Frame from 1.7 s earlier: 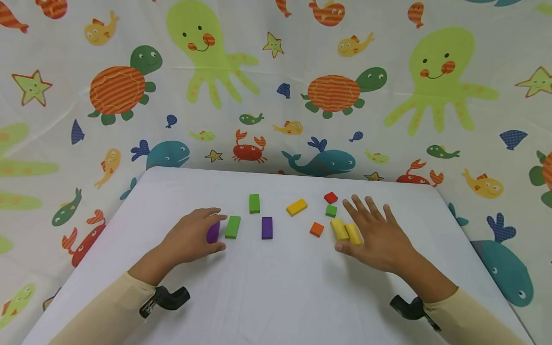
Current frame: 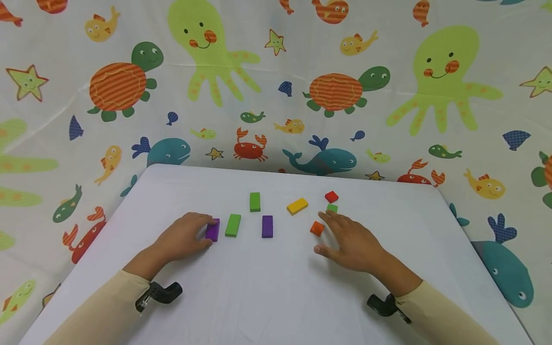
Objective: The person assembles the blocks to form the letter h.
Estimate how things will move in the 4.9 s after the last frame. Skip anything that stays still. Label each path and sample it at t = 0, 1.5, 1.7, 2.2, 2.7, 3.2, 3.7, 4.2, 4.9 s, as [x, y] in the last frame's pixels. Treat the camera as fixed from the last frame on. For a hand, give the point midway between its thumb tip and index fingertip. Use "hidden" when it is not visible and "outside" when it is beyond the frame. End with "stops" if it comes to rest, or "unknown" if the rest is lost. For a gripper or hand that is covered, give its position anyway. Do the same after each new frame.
purple rectangular block: [212, 231] [230, 243] [233, 247] [240, 254] [244, 263] [248, 270] stops
left hand: [207, 233] [225, 249] [229, 253] [235, 261] [239, 270] [242, 278] [243, 277] stops
right hand: [313, 234] [298, 229] [297, 228] [295, 227] [292, 226] [289, 226] [286, 224] [284, 222] [279, 221]

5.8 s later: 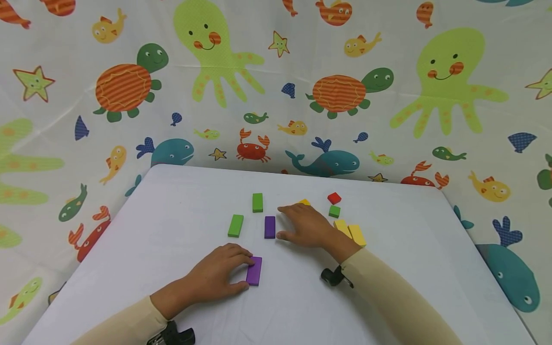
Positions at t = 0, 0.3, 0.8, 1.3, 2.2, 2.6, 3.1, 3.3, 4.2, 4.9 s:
purple rectangular block: [270, 227] [270, 227] [270, 227] [270, 228] [262, 236] [260, 241] [258, 245] stops
right hand: [272, 224] [270, 225] [266, 229] [266, 231] [258, 240] [255, 245] [255, 249] stops

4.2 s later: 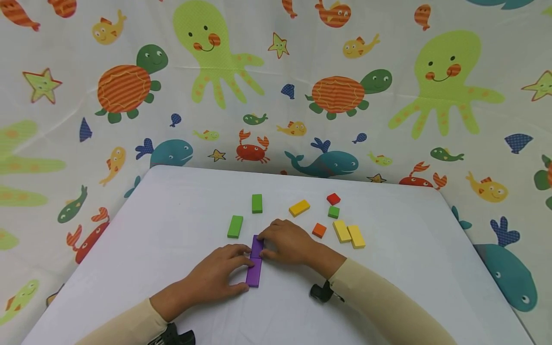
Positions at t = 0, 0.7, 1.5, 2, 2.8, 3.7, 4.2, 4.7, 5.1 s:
green rectangular block: [235, 227] [235, 227] [235, 227] [235, 227] [235, 227] [235, 225] [248, 221] [257, 224] [259, 224]
right hand: [254, 249] [254, 250] [251, 233] [244, 225] [233, 227] [232, 226] [244, 223] [254, 224] [255, 226]

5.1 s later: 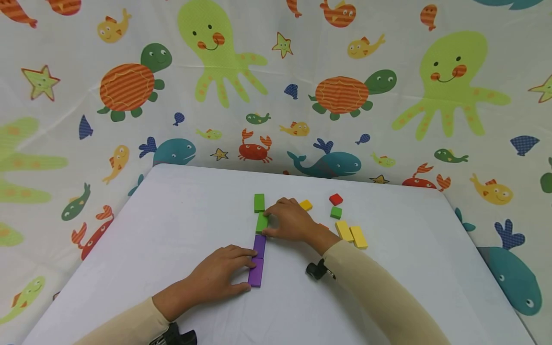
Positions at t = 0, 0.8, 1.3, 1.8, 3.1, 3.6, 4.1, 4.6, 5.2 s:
right hand: [258, 225] [259, 227] [258, 225] [259, 210] [258, 204] [262, 208] [262, 208] [264, 208] [282, 212]

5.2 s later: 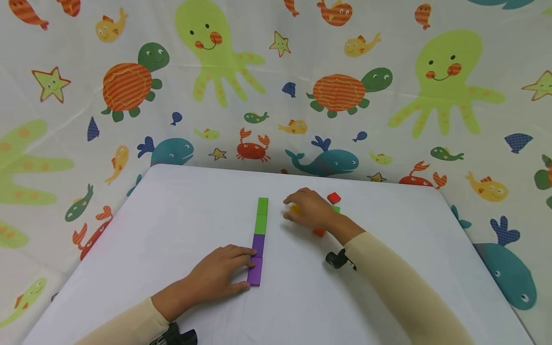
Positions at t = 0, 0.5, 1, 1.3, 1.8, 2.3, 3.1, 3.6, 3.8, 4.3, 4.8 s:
pale yellow rectangular block: [355, 234] [355, 234] [355, 234] [355, 234] [354, 232] [356, 233] [346, 241] [330, 253] [326, 258] [316, 264] [308, 269]
right hand: [279, 211] [300, 217] [323, 223] [333, 227] [347, 236] [352, 238] [343, 249] [327, 260] [322, 264] [313, 271] [305, 275]

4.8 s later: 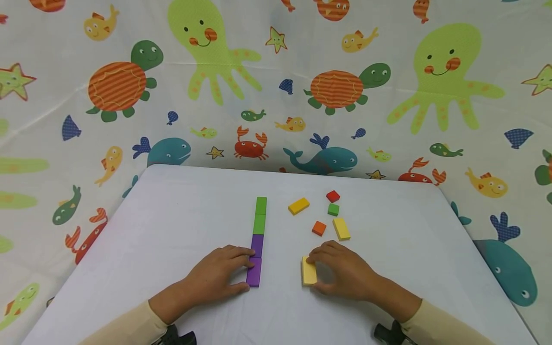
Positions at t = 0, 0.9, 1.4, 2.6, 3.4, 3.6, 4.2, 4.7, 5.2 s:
pale yellow rectangular block: [342, 229] [342, 229] [342, 229] [342, 229] [341, 229] [340, 230] [327, 234] [319, 239] [311, 242]
right hand: [306, 277] [305, 281] [315, 265] [336, 233] [339, 234] [337, 234] [324, 241] [316, 245] [308, 248]

